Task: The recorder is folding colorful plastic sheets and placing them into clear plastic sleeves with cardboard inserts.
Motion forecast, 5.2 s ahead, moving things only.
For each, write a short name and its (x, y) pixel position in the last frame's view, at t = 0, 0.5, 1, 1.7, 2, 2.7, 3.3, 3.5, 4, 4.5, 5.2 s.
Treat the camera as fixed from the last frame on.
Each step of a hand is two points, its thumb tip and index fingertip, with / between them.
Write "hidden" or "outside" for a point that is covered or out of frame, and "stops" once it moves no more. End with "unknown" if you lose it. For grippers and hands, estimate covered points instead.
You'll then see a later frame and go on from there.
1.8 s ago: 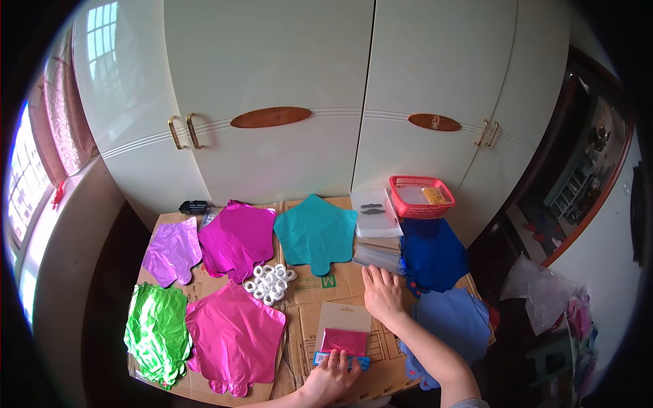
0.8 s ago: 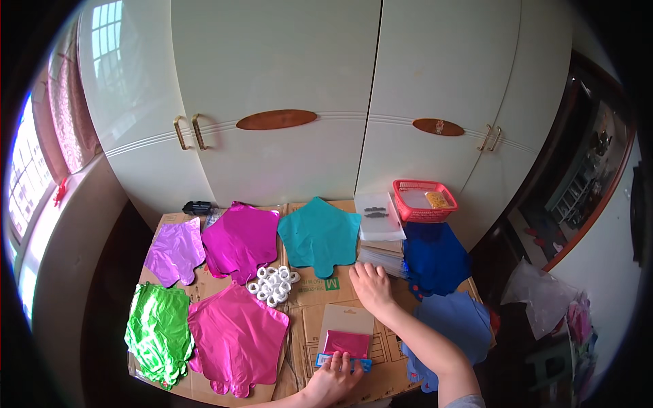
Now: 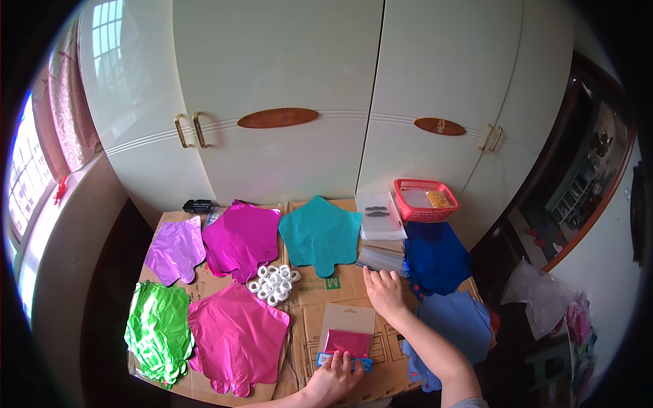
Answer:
cardboard insert with blue barcode flap: hidden hidden hidden (362, 275) (365, 274) (369, 265) (375, 265) (361, 287) (370, 301) (360, 303) hidden
right hand: (371, 282)/(367, 268) (371, 279)/(370, 271) (379, 274)/(378, 273) (368, 276)/(368, 278) (368, 275)/(370, 272) (368, 264)/(374, 265) (375, 261)/(382, 260) (368, 301)/(373, 298) (378, 332)/(377, 329) (357, 334)/(355, 330) (353, 286)/(354, 286)

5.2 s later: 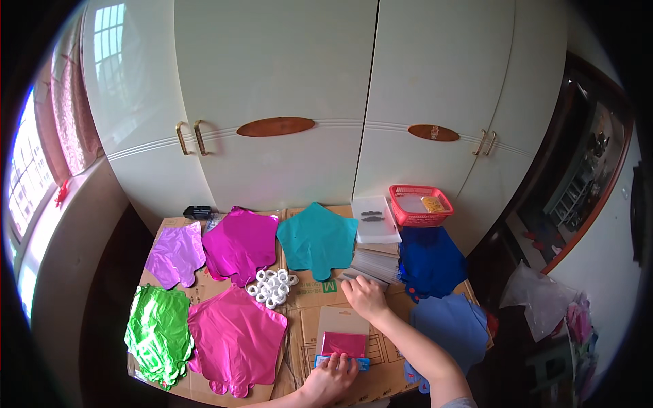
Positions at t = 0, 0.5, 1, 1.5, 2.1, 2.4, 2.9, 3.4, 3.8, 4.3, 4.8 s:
cardboard insert with folded pink foil sheet: (344, 339) (341, 338) (342, 339) (343, 339) (328, 329) (331, 341) (327, 347) (331, 360) (326, 371) (318, 364) (329, 344)
clear plastic sleeve: (375, 220) (375, 220) (372, 218) (376, 221) (390, 315) (390, 317) (390, 315) (380, 320) (353, 330) (330, 341) (332, 332)
left hand: (347, 380)/(354, 359) (349, 381)/(353, 360) (348, 379)/(354, 362) (351, 379)/(354, 359) (327, 365)/(335, 348) (323, 375)/(334, 361) (317, 379)/(329, 367) (323, 391)/(334, 381) (316, 398)/(329, 390) (311, 394)/(323, 385) (319, 379)/(330, 370)
right hand: (350, 289)/(351, 289) (359, 270)/(354, 267) (372, 247)/(374, 241) (383, 240)/(386, 240) (381, 332)/(386, 325) (381, 332)/(381, 326) (372, 333)/(375, 334) (361, 332)/(363, 333) (342, 345)/(344, 345) (328, 354)/(328, 355) (325, 354)/(325, 353)

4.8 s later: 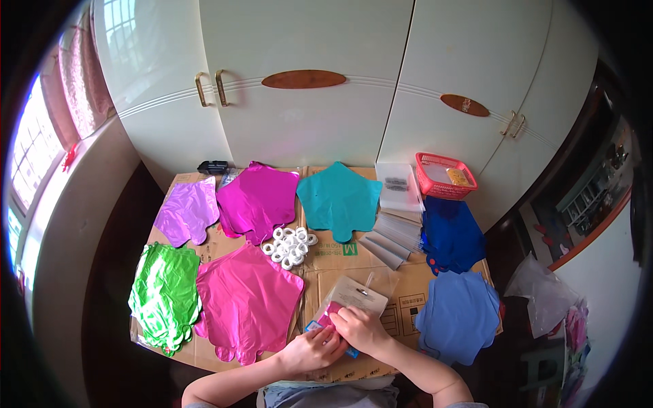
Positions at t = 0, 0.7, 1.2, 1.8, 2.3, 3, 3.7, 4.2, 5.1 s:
cardboard insert with folded pink foil sheet: (345, 311) (353, 296) (354, 276) (343, 271) (341, 271) (330, 271) (342, 271) (362, 299) (362, 298)
clear plastic sleeve: (355, 298) (356, 286) (355, 259) (343, 261) (341, 262) (330, 263) (343, 266) (364, 298) (362, 298)
left hand: (331, 348)/(343, 340) (338, 336)/(353, 321) (326, 307)/(316, 291) (315, 300)/(320, 305) (314, 301)/(320, 306) (321, 304)/(318, 296) (321, 310)/(327, 306) (327, 320)/(332, 315) (326, 319)/(331, 311)
right hand: (339, 322)/(340, 321) (359, 336)/(353, 320) (369, 313)/(357, 302) (362, 304)/(353, 296) (361, 302)/(357, 300) (350, 309)/(365, 284) (348, 310)/(351, 304) (408, 276)/(402, 274) (402, 288)/(401, 279)

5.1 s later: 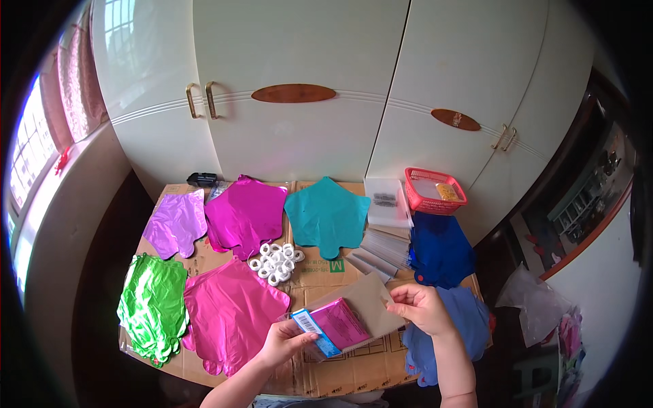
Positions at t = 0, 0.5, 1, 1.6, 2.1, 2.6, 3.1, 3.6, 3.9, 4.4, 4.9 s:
cardboard insert with folded pink foil sheet: (349, 315) (344, 313) (329, 319) (329, 315) (336, 317) (337, 310) stops
clear plastic sleeve: (349, 315) (344, 313) (329, 319) (329, 316) (336, 317) (337, 310) stops
clear plastic straw: hidden hidden hidden hidden hidden (386, 235) (285, 345) (296, 350) (299, 337) (306, 322) (308, 320)
left hand: (313, 335)/(318, 328) (305, 342)/(296, 324) (310, 358)/(319, 345) (315, 355)/(322, 342) (334, 299)/(332, 296) (372, 243)/(372, 240) (281, 357)/(298, 341) (287, 371)/(295, 358) (293, 353)/(290, 348) (305, 346)/(299, 345) (299, 356)/(301, 345)
right hand: (389, 306)/(388, 297) (369, 293)/(366, 287) (346, 310)/(344, 301) (344, 323)/(338, 310) (334, 348)/(337, 324) (329, 341)/(330, 327) (333, 339)/(331, 329) (331, 343)/(332, 329) (330, 343)/(331, 330) (331, 342)/(331, 330) (327, 333)/(323, 305)

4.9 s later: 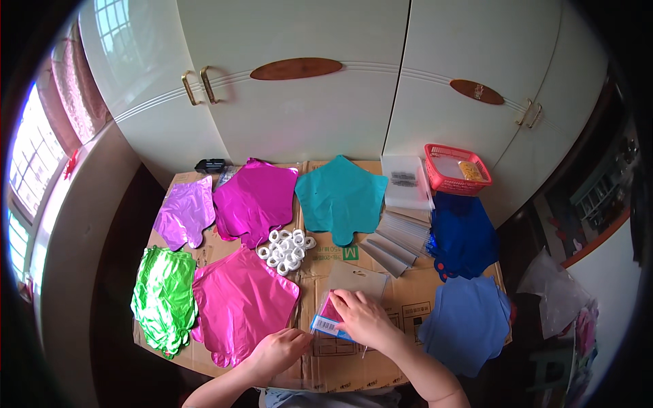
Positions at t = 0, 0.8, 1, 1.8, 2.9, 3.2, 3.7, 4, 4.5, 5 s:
clear plastic straw: (318, 311) (324, 295) (324, 296) (320, 295) (320, 296) (317, 309) (319, 309) (319, 308) stops
thin adhesive backing strip: hidden hidden hidden hidden hidden (298, 343) (270, 339) (274, 338) (272, 331) hidden
left hand: (308, 349)/(310, 337) (314, 326)/(312, 321) (312, 328)/(308, 321) (359, 352)/(357, 347) (361, 354)/(361, 349) (296, 345)/(294, 340) (302, 362)/(321, 356) (313, 356)/(318, 351) (318, 339)/(313, 336) (324, 333)/(311, 322)
right hand: (338, 324)/(335, 295) (339, 326)/(333, 290) (338, 324)/(335, 296) (340, 324)/(337, 313) (343, 324)/(338, 314) (346, 332)/(343, 324) (351, 334)/(353, 329) (352, 339)/(356, 334) (355, 343)/(362, 338) (356, 334)/(381, 301)

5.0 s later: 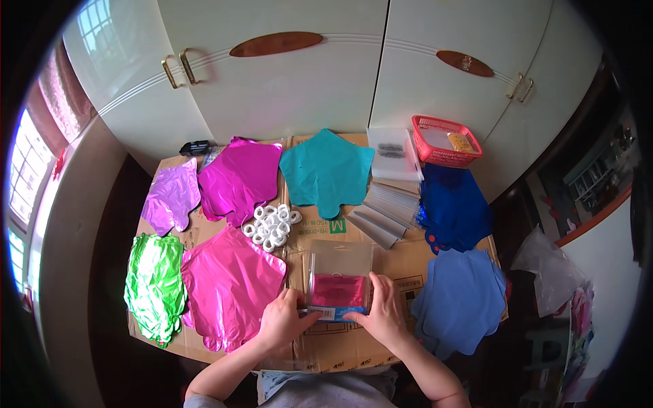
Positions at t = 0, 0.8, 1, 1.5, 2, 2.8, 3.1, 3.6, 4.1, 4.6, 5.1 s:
cardboard insert with folded pink foil sheet: (339, 283) (354, 279) (402, 271) hidden hidden hidden hidden hidden hidden hidden hidden
clear plastic sleeve: (339, 283) (354, 279) (402, 271) hidden hidden hidden hidden hidden hidden hidden hidden
pink star-shaped foil sheet: (233, 285) (233, 285) (233, 285) (233, 285) (233, 285) (237, 283) (238, 281) (238, 278) (276, 218) (351, 282) (390, 261)
left hand: (314, 312)/(300, 300) (334, 308)/(335, 305) (311, 294)/(328, 299) (222, 306)/(231, 303) (210, 372)/(214, 372) (229, 386)/(230, 387) (225, 380)/(227, 383) (200, 329)/(194, 318) (234, 318)/(220, 285) (219, 313)/(214, 293) outside
right hand: (347, 311)/(371, 275) (373, 316)/(369, 317) (416, 305)/(412, 310) (520, 305)/(520, 304) (493, 232)/(493, 220) (213, 327)/(216, 322) (212, 326)/(220, 320) (223, 299)/(218, 289) (315, 196)/(295, 187) (332, 340)/(337, 337) (330, 318)/(337, 310)

